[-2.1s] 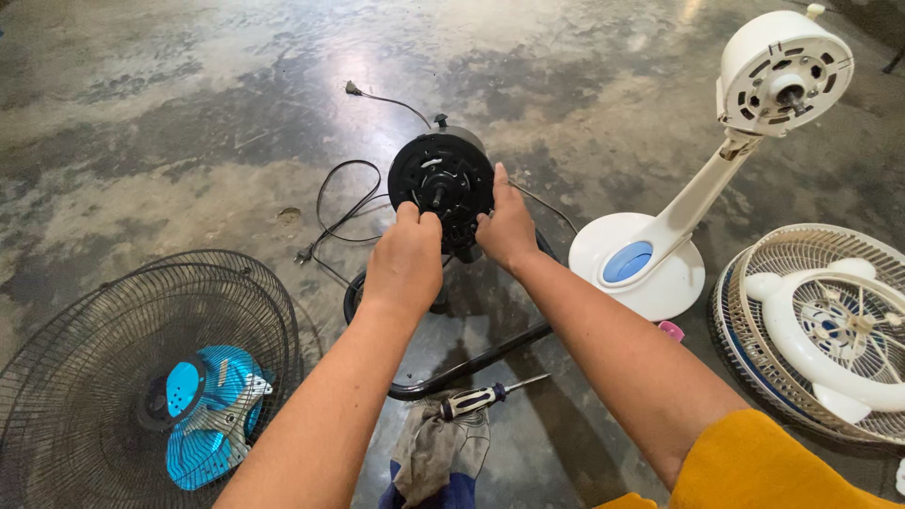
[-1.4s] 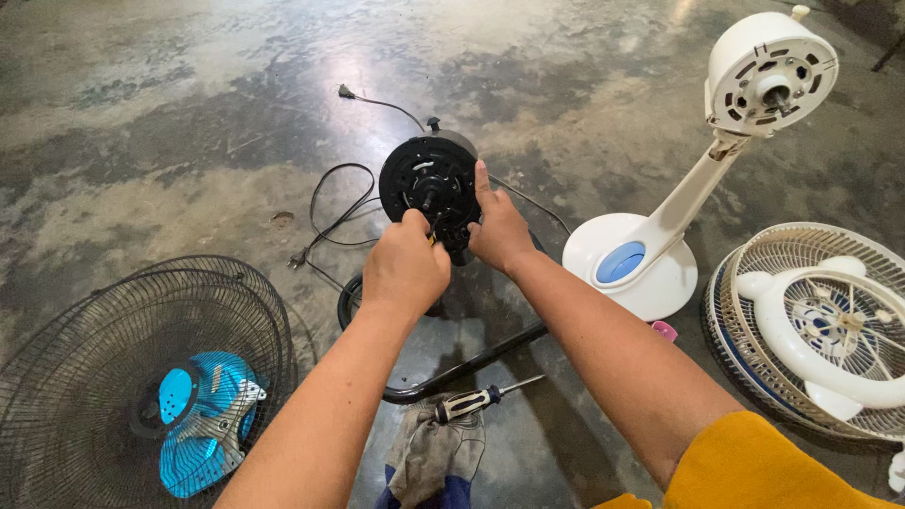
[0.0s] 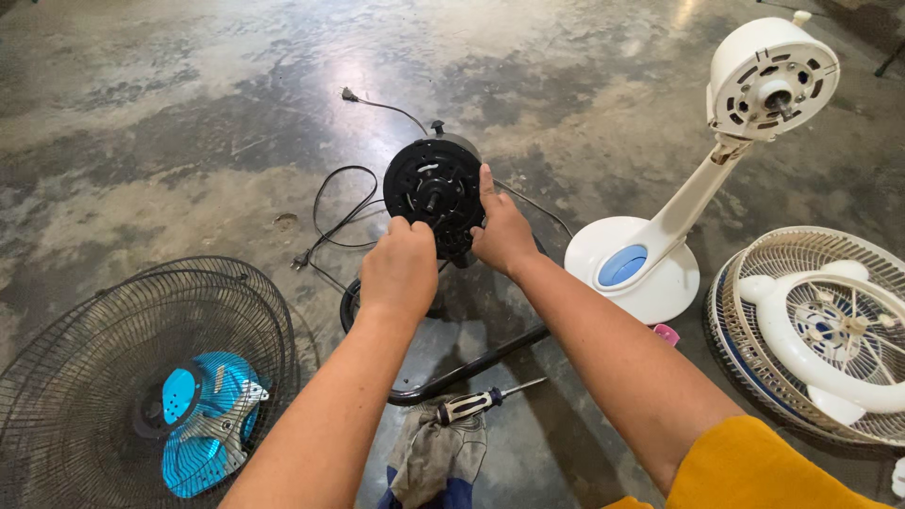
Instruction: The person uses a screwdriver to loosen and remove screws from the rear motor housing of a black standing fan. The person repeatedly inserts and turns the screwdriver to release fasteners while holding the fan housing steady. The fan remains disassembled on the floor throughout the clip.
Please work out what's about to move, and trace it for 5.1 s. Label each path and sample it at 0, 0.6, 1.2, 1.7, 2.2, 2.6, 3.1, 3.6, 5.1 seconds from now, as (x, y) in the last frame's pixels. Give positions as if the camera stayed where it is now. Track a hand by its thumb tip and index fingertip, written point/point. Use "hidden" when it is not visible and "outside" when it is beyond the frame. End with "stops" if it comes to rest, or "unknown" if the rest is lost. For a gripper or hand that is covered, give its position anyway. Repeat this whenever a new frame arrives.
yellow and black screwdriver: (427, 226) (427, 239) (420, 246) (409, 253) (409, 252) (406, 247) (407, 237) (358, 252) (341, 306)
left hand: (417, 249)/(415, 247) (425, 247)/(413, 260) (420, 250)/(405, 262) (408, 257)/(392, 267) (407, 258)/(394, 267) (405, 254)/(391, 261) (403, 246)/(390, 251) (363, 271)/(346, 265) (342, 322)/(326, 314)
right hand: (476, 235)/(490, 165) (470, 230)/(490, 167) (454, 223)/(456, 221) (455, 222)/(457, 221) (458, 216)/(457, 221) (458, 222)/(462, 221) (455, 221)/(459, 218) (447, 217)/(456, 215) (407, 299)/(403, 296)

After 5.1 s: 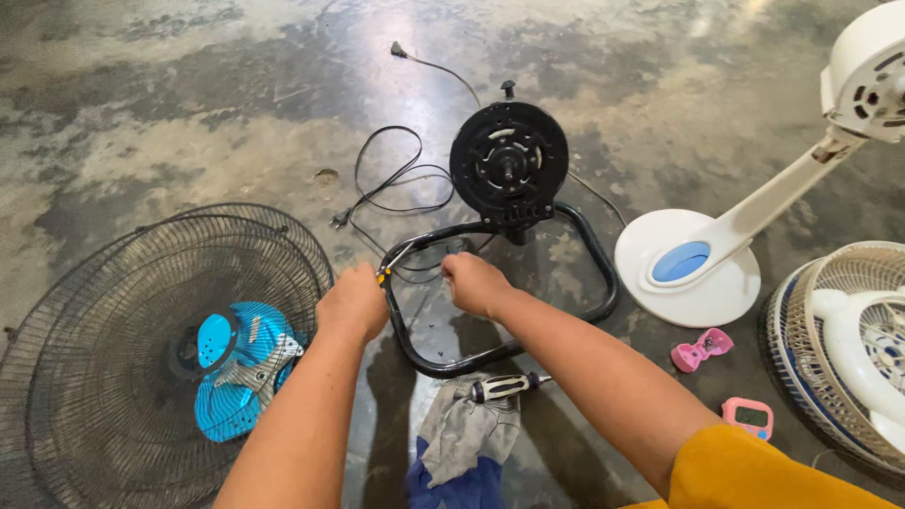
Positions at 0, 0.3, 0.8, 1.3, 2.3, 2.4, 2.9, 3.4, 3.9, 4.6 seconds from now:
yellow and black screwdriver: (383, 276) (383, 295) (388, 306) (381, 305) (454, 241) (455, 247) (456, 260) (460, 255) (464, 255) (429, 251)
left hand: (384, 292)/(367, 283) (369, 313)/(366, 300) (372, 326)/(372, 314) (364, 329)/(365, 315) (455, 254)/(450, 254) (460, 256)/(450, 254) (462, 264)/(450, 252) (465, 261)/(458, 246) (465, 262)/(457, 248) (435, 249)/(424, 249)
right hand: (449, 277)/(445, 273) (442, 311)/(442, 306) (448, 337)/(445, 329) (455, 319)/(454, 307) (535, 236)/(550, 223) (535, 235)/(554, 219) (533, 229)/(550, 212) (533, 216)/(545, 220) stops

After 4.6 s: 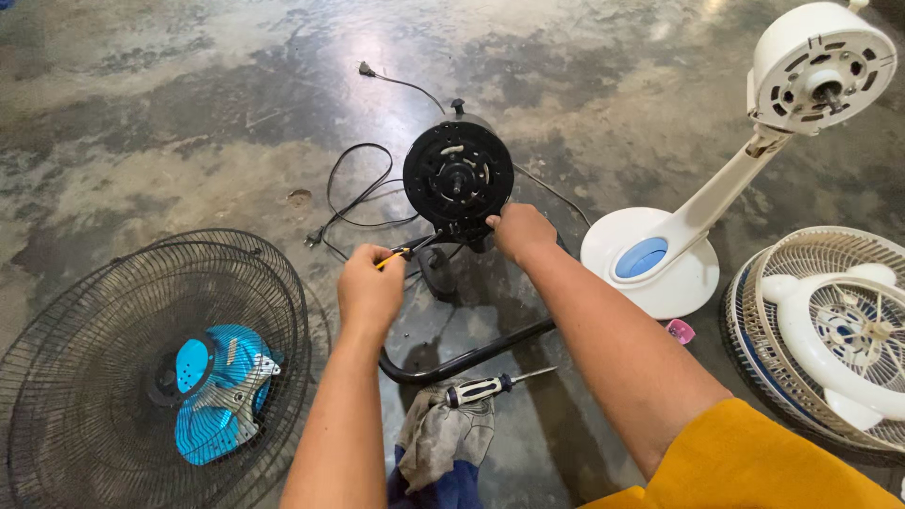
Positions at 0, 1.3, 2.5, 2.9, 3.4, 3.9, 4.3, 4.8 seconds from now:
yellow and black screwdriver: (392, 259) (398, 264) (428, 247) (431, 256) (429, 249) (430, 247) (424, 252) (426, 254)
left hand: (396, 257)/(388, 258) (384, 261)/(386, 270) (426, 270)/(424, 265) (433, 260)/(418, 264) (428, 253)/(431, 272) (420, 263)/(417, 264) (413, 258)/(408, 269) (425, 253)/(422, 263)
right hand: (489, 220)/(505, 224) (489, 219)/(504, 226) (488, 220)/(504, 202) (488, 222)/(498, 219) (489, 223)/(504, 214) (489, 223)/(495, 215) (491, 226)/(501, 225) (491, 225)/(504, 216)

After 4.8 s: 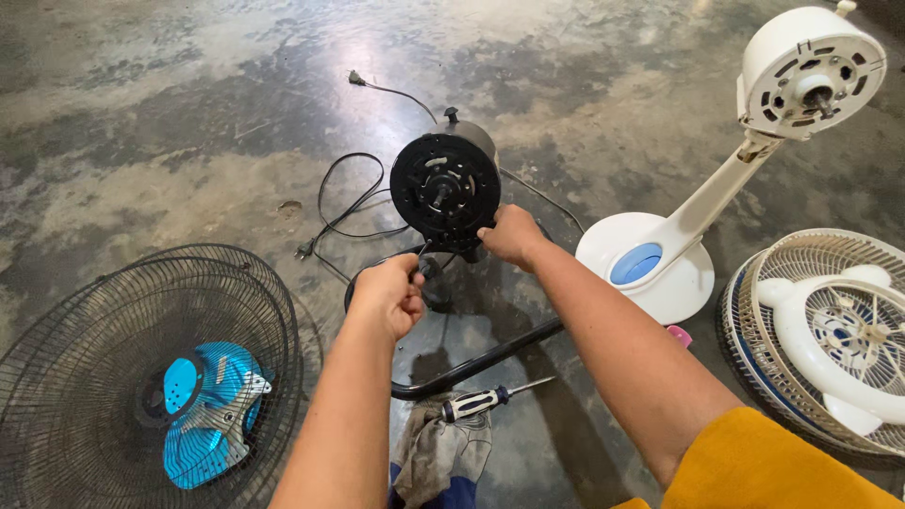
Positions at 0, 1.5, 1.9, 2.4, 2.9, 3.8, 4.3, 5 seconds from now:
left hand: (414, 261)/(412, 271) (418, 273)/(416, 275) (423, 267)/(433, 279) (413, 266)/(420, 274) (419, 285)/(408, 285) (418, 271)/(418, 279) (433, 271)/(424, 279) (415, 263)/(413, 265)
right hand: (480, 232)/(494, 223) (452, 204)/(441, 198) (449, 204)/(440, 198) stops

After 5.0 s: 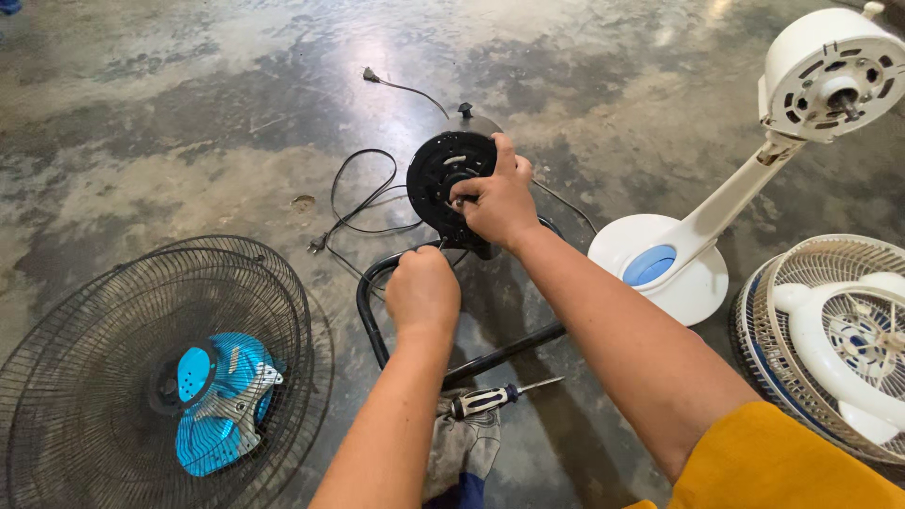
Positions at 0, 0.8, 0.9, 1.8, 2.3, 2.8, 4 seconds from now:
yellow and black screwdriver: (438, 249) (434, 267) (440, 254) (434, 260) (430, 269) (435, 261) (439, 272)
left hand: (431, 261)/(428, 264) (425, 263)/(431, 267) (440, 257)/(439, 272) (432, 260)/(421, 268) (423, 265)/(427, 272) (444, 269)/(440, 279) (434, 267)/(440, 276)

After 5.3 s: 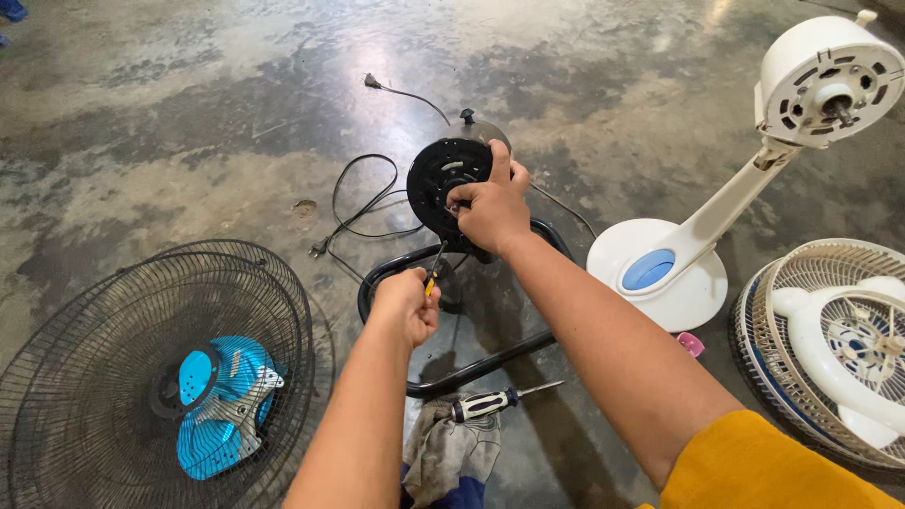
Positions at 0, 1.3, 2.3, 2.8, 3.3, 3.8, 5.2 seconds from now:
yellow and black screwdriver: (431, 280) (425, 275) (433, 262) (430, 262) (435, 254) (424, 263) (427, 264)
left hand: (421, 272)/(429, 283) (419, 274)/(425, 281) (428, 270)/(425, 286) (429, 284)/(403, 259) (419, 273)/(416, 273) (424, 262)/(422, 276) (426, 267)/(417, 285)

